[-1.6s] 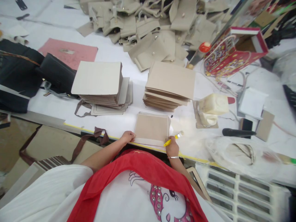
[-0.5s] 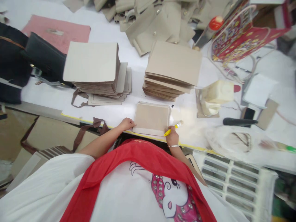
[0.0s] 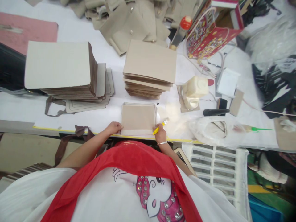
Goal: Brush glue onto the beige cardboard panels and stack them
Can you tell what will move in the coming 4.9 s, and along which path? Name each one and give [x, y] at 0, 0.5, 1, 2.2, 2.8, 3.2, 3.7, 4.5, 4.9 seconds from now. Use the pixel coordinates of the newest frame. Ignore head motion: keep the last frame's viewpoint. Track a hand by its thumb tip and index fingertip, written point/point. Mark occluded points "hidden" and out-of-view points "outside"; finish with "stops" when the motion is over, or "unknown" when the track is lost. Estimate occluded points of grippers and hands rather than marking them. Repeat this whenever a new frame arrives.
yellow glue brush: [160, 128] [171, 125] [163, 110] [157, 119] [162, 122] [161, 121] [159, 121] stops
left hand: [125, 127]/[121, 130] [124, 123]/[120, 121] [140, 130]/[143, 122] [123, 129]/[121, 119] [124, 118]/[123, 120] [123, 118]/[123, 121] [123, 117]/[122, 121] stops
right hand: [155, 128]/[157, 126] [164, 124]/[168, 122] [160, 109]/[161, 104] [154, 121]/[152, 118] [156, 122]/[158, 120] [156, 121]/[157, 120] [154, 119]/[156, 119] stops

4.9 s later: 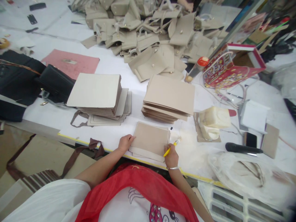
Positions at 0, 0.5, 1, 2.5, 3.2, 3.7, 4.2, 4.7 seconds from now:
yellow glue brush: [170, 149] [170, 148] [171, 148] [182, 154] [151, 127] [183, 140] [202, 169] [196, 160]
left hand: [134, 137]/[133, 141] [134, 137]/[132, 141] [135, 137]/[132, 142] [142, 144]/[144, 139] [149, 156]/[153, 148] [149, 156]/[154, 149] [160, 169]/[167, 161] [166, 167]/[169, 158]
right hand: [166, 147]/[167, 145] [166, 147]/[167, 146] [166, 147]/[167, 146] [174, 153]/[177, 150] [148, 122]/[146, 124] [180, 136]/[179, 137] [198, 166]/[199, 162] [194, 159]/[193, 156]

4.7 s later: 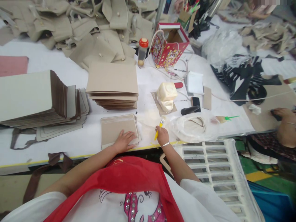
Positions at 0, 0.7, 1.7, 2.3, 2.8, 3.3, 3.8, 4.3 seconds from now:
yellow glue brush: [159, 130] [147, 125] [133, 114] [134, 115] [140, 114] [136, 124] [134, 127] [143, 128]
light grey panel: [24, 95] [24, 95] [24, 95] [24, 95] [24, 95] [24, 95] [24, 95] [17, 96]
narrow pale strip: hidden [123, 130] [109, 116] [112, 116] stops
left hand: [134, 146]/[136, 137] [123, 134]/[122, 135] [103, 121]/[103, 124] [104, 121]/[103, 125] [101, 122]/[98, 122] [104, 130]/[99, 124] [107, 130]/[102, 125] [41, 117]/[14, 101]
right hand: [157, 130]/[156, 128] [141, 126]/[144, 123] [128, 116]/[131, 113] [129, 116]/[132, 113] [132, 116]/[136, 112] [131, 126]/[133, 119] [131, 131]/[133, 125] [134, 131]/[139, 123]

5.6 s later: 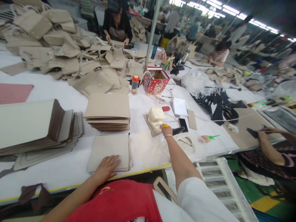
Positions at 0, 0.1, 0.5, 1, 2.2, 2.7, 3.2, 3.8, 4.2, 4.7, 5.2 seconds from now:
yellow glue brush: [161, 129] [163, 128] [165, 131] [171, 118] [134, 88] [143, 114] [129, 95] [140, 131] [135, 146] [133, 151] [129, 147]
beige cardboard panel: [108, 105] [108, 105] [108, 105] [108, 105] [108, 105] [108, 105] [108, 105] [88, 111] [104, 141] [109, 153] [108, 150]
left hand: [114, 172]/[119, 162] [113, 170]/[118, 160] [114, 171]/[119, 162] [112, 129]/[113, 118] [114, 124]/[115, 113] [112, 117]/[112, 113] [112, 119]/[112, 121] [77, 129]/[73, 122] [93, 158]/[93, 149] [87, 159]/[89, 163] [88, 155]/[89, 160]

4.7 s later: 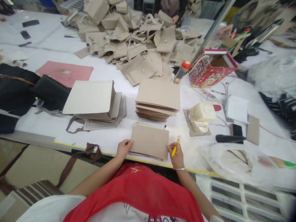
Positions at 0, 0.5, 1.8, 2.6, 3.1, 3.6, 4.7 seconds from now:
yellow glue brush: [175, 148] [170, 142] [170, 141] [168, 140] [167, 140] [167, 140] hidden
left hand: [132, 141]/[133, 144] [132, 138]/[131, 141] [134, 138]/[131, 142] [133, 139]/[130, 140] [133, 139]/[130, 141] [133, 139]/[130, 141] [143, 156]/[149, 146]
right hand: [168, 146]/[172, 145] [164, 140]/[167, 140] [165, 140]/[166, 138] [163, 141]/[165, 138] stops

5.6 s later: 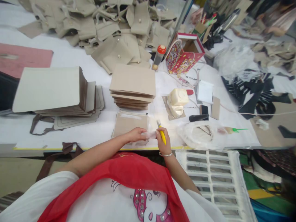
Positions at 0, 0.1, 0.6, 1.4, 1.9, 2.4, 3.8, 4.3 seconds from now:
yellow glue brush: [162, 134] [159, 131] [150, 120] [148, 115] [148, 116] [153, 115] [144, 129] [156, 129]
light grey panel: [48, 88] [48, 88] [48, 88] [48, 88] [48, 88] [48, 88] [108, 127] [130, 129]
narrow pale strip: [149, 135] [145, 134] [133, 118] [132, 115] [132, 115] [132, 115] hidden hidden
left hand: [150, 138]/[148, 137] [146, 137]/[144, 138] [123, 118]/[121, 120] [121, 115]/[119, 119] [122, 115]/[119, 119] [117, 113]/[114, 114] [111, 151]/[116, 148] [132, 145]/[133, 142]
right hand: [157, 133]/[157, 131] [151, 133]/[155, 130] [146, 119]/[148, 117] [144, 115]/[146, 113] [145, 116]/[147, 113] [147, 116]/[151, 112] [137, 131]/[141, 125] [153, 128]/[155, 125]

